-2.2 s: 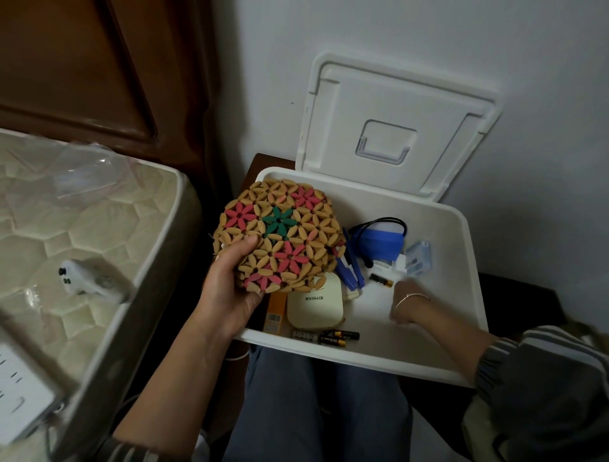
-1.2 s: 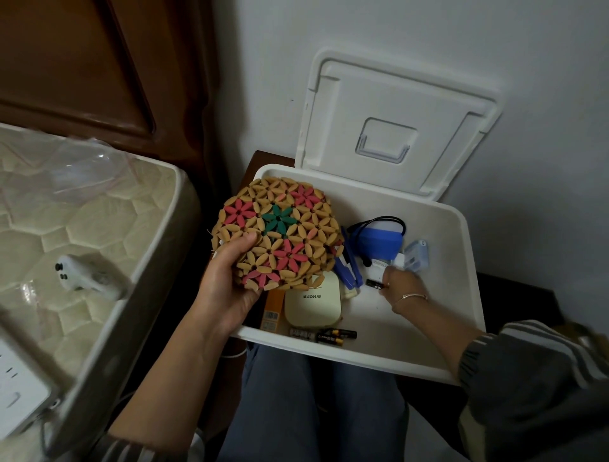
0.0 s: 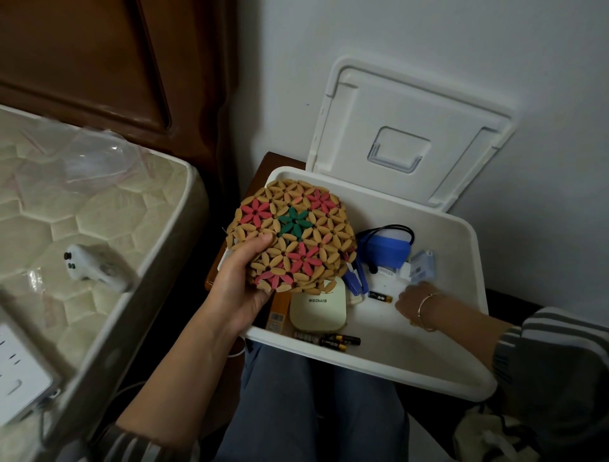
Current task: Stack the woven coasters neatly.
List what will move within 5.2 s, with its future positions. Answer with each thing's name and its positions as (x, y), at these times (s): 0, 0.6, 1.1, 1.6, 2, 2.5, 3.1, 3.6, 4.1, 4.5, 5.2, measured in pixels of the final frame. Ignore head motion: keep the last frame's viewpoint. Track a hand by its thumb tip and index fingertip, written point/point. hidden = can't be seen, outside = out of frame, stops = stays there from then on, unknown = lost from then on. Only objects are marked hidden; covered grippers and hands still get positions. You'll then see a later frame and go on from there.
stack of woven flower coasters: (291, 236) (290, 236) (291, 236) (290, 236) (292, 238) (295, 240) (255, 292) (245, 363) (250, 363) (283, 343) (358, 281)
white plastic storage box: (367, 282) (367, 282) (367, 282) (367, 282) (367, 282) (383, 294) (375, 293) (363, 261) (356, 226) (357, 221) (357, 216)
black and gold battery: (381, 297) (379, 290) (372, 295) (365, 300) (365, 300) (374, 308) (374, 308) hidden hidden hidden hidden
black and gold battery: (414, 320) hidden hidden (368, 276) (368, 276) (368, 276) hidden hidden hidden hidden hidden
left hand: (275, 240)/(283, 227) (276, 240)/(282, 228) (275, 240)/(283, 228) (275, 240)/(282, 227) (277, 240)/(281, 228) (284, 241)/(286, 231) (228, 296)/(250, 278) (218, 379)/(245, 344) (234, 375)/(248, 338) (278, 351)/(280, 315) (336, 294)/(333, 259)
right hand: (413, 312)/(406, 303) (386, 297)/(388, 290) (370, 280)/(376, 285) (367, 286)/(383, 295) (364, 305)/(374, 303) (397, 387)/(392, 357) (395, 348)/(384, 331) (396, 302)/(388, 296) (394, 261)/(388, 259) (386, 263)/(392, 243) (367, 298)/(396, 269)

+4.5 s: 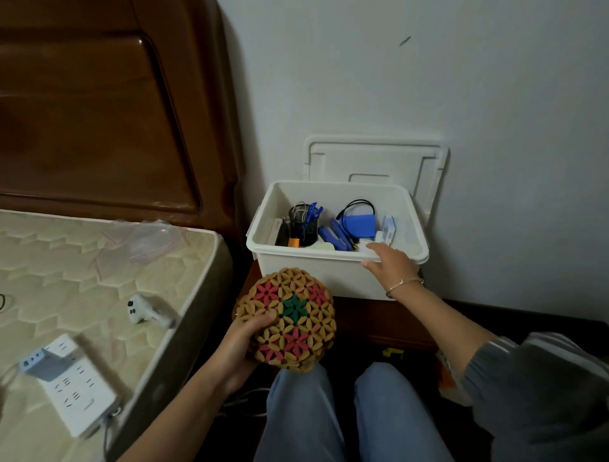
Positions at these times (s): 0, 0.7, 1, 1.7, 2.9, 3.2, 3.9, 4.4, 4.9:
stack of woven flower coasters: (285, 318) (343, 276) (349, 283) (354, 288) (355, 289) (356, 291) (355, 289) (352, 289) (350, 288)
left hand: (279, 315)/(283, 304) (328, 288)/(321, 263) (334, 294)/(324, 275) (346, 286)/(330, 270) (340, 263)/(333, 270) (327, 268)/(328, 273) (345, 300)/(332, 277) (349, 299)/(331, 272) (345, 293)/(332, 275)
right hand: (364, 260)/(368, 247) (355, 290)/(368, 259) (360, 297)/(372, 269) (360, 305)/(376, 280) (356, 305)/(372, 280) (354, 305)/(369, 281) (360, 285)/(374, 273) (384, 280)/(383, 282) (376, 279)/(372, 273)

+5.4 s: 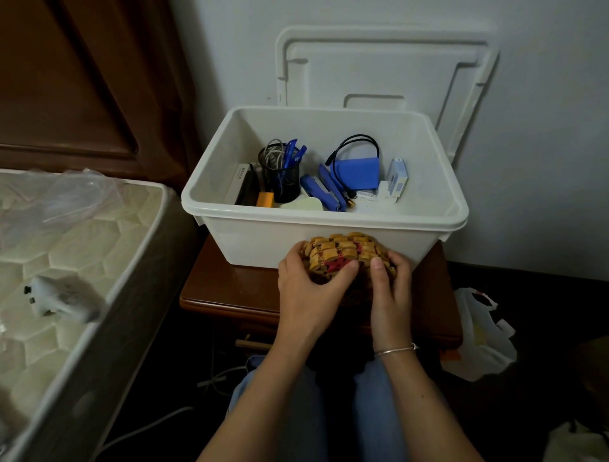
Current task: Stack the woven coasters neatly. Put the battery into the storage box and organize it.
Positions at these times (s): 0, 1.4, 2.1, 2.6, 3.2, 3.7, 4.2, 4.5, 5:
stack of woven flower coasters: (346, 263) (344, 266) (342, 270) (361, 335) (249, 287) (201, 203) (328, 207) (377, 236) (404, 265)
white plastic storage box: (325, 184) (325, 184) (325, 184) (325, 184) (322, 183) (331, 195) (344, 216) (335, 226) (331, 227)
left hand: (356, 264)/(309, 238) (346, 283)/(314, 243) (336, 277)/(310, 255) (348, 311)/(341, 299) (235, 281)/(248, 244) (183, 207)/(202, 194) (319, 203)/(307, 194) (375, 228)/(364, 220) (399, 258)/(393, 248)
right hand: (373, 261)/(378, 249) (346, 290)/(378, 249) (349, 284)/(374, 250) (370, 300)/(375, 267) (360, 212)/(368, 195) (380, 233)/(369, 237) (413, 283)/(406, 275) (462, 222)/(488, 199) (465, 215)/(480, 199)

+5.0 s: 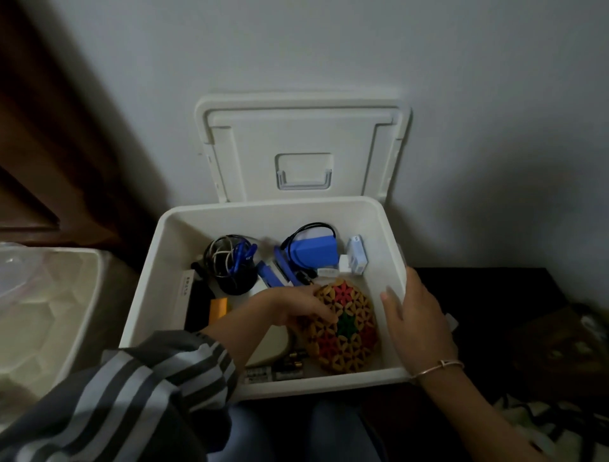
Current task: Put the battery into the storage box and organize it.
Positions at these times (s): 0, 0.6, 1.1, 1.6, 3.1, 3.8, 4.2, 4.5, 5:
stack of woven flower coasters: (343, 325) (340, 328) (339, 327) (339, 327) (346, 337) stops
white plastic storage box: (272, 298) (267, 296) (266, 294) (267, 294) (281, 307) (289, 307) stops
cream square power bank: (267, 344) (267, 344) (267, 344) (267, 344) (251, 377) (60, 352) (32, 331) (4, 333) (2, 332)
black and gold battery: (296, 354) (296, 354) (296, 354) (296, 354) (296, 354) (296, 354) (272, 349) (270, 355) hidden
black and gold battery: (290, 365) (290, 365) (290, 365) (290, 365) (290, 365) (290, 365) (282, 364) stops
white battery: (258, 372) (258, 372) (258, 372) (258, 372) (258, 372) (258, 372) (258, 372) (244, 363) (220, 362)
white battery: (288, 375) (288, 375) (288, 375) (288, 375) (288, 375) (288, 375) (288, 375) (288, 375) (276, 371)
left hand: (337, 322)/(334, 302) (333, 323)/(326, 300) (332, 322)/(319, 301) (329, 320)/(314, 287) (270, 340)/(280, 315) (167, 286)/(157, 273) (158, 284)/(148, 273) stops
right hand: (386, 289)/(399, 267) (384, 291)/(397, 268) (383, 292)/(399, 271) (387, 292)/(400, 273) (404, 311)/(410, 291) (275, 360)/(265, 320) (300, 358)/(284, 344) (295, 357)/(276, 339) (271, 363)/(258, 347)

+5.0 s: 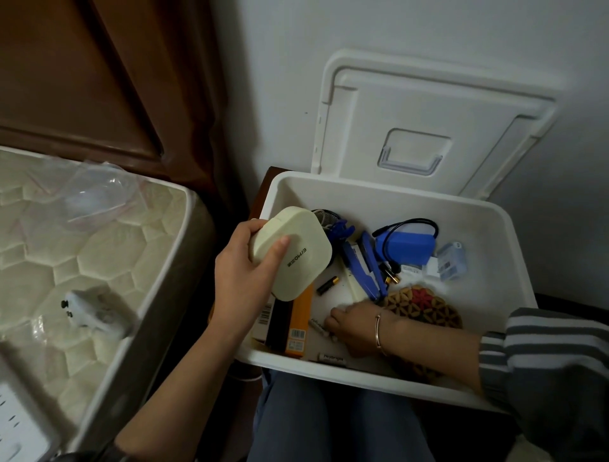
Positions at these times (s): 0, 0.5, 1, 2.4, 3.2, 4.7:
black and gold battery: (349, 336) (357, 335) (365, 335) (361, 337) (412, 265) (409, 280)
white battery: (320, 328) (320, 328) (320, 328) (350, 317) (335, 321) (322, 326)
white battery: (342, 342) (332, 336) (391, 274) (404, 279) hidden hidden
right hand: (341, 335)/(327, 317) (337, 328)/(330, 316) (391, 282)/(389, 273) (376, 325)/(360, 320) (402, 274)/(407, 273) (329, 319)/(326, 292)

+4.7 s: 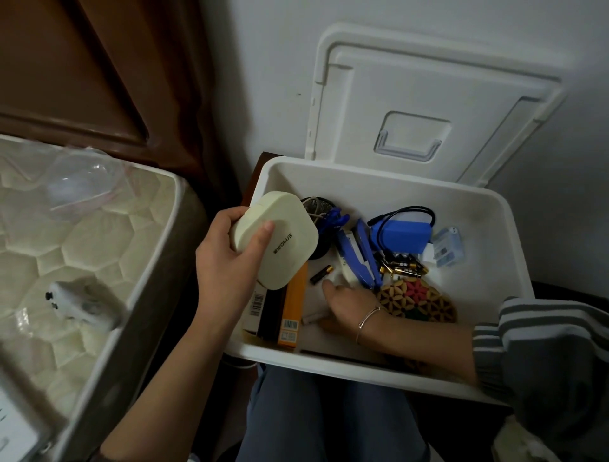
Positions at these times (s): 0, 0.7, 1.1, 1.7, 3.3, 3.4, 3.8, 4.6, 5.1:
cream square power bank: (276, 240) (276, 240) (276, 241) (276, 241) (285, 248) (296, 255) (336, 306) (326, 288) (314, 289)
white battery: (315, 317) (308, 317) (323, 303) (398, 276) stops
left hand: (269, 221)/(254, 208) (269, 222)/(255, 209) (270, 222)/(256, 209) (270, 222)/(255, 210) (286, 233)/(271, 217) (300, 239)/(290, 222) (352, 280)/(342, 271) (341, 266)/(335, 256) (326, 261)/(319, 256)
right hand: (322, 309)/(320, 282) (315, 304)/(307, 294) (334, 293)/(327, 285) (425, 267)/(419, 263) unknown

